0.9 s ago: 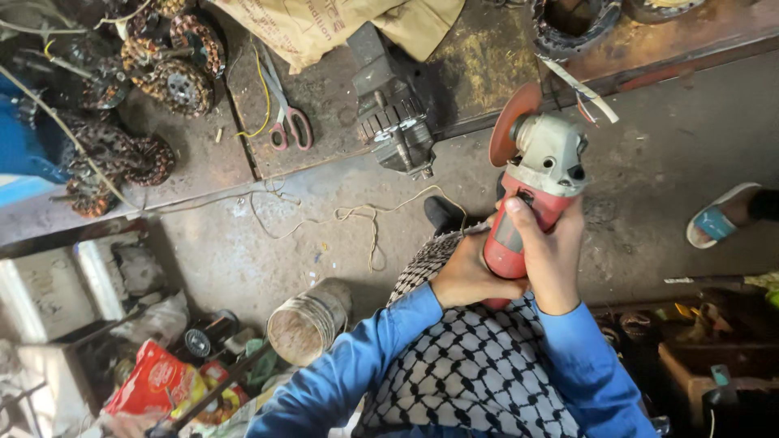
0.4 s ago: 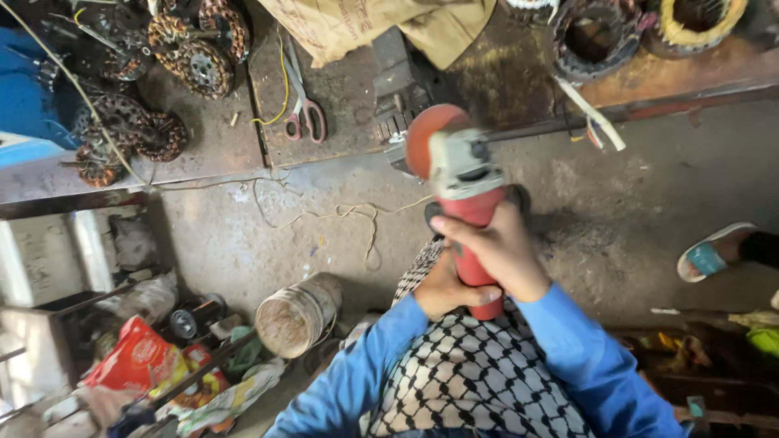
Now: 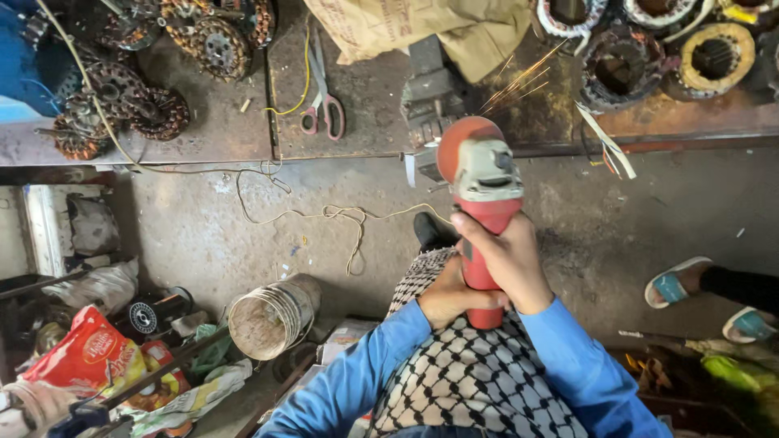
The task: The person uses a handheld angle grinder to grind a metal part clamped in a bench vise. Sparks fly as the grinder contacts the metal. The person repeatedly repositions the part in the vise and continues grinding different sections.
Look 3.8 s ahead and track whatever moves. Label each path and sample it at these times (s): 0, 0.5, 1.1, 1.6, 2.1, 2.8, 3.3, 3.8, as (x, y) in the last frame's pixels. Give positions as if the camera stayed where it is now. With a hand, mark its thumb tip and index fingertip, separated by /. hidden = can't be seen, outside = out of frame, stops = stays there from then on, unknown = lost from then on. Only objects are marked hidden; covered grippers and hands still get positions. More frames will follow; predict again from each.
red angle grinder: (483, 217) (506, 220) (514, 229) (522, 214) (515, 202) (554, 212) (537, 156) (328, 138)
left hand: (502, 301)/(507, 278) (519, 297)/(508, 276) (516, 313)/(510, 282) (552, 296)/(541, 276) (560, 277)/(562, 254) (586, 306)/(575, 273) (500, 273)/(485, 212) (347, 215)/(341, 187)
right hand: (458, 221)/(462, 218) (507, 208)/(484, 205) (501, 233)/(494, 214) (519, 207)/(503, 196) (502, 183)/(491, 193) (558, 207)/(531, 194) (503, 201)/(485, 158) (359, 189)/(369, 166)

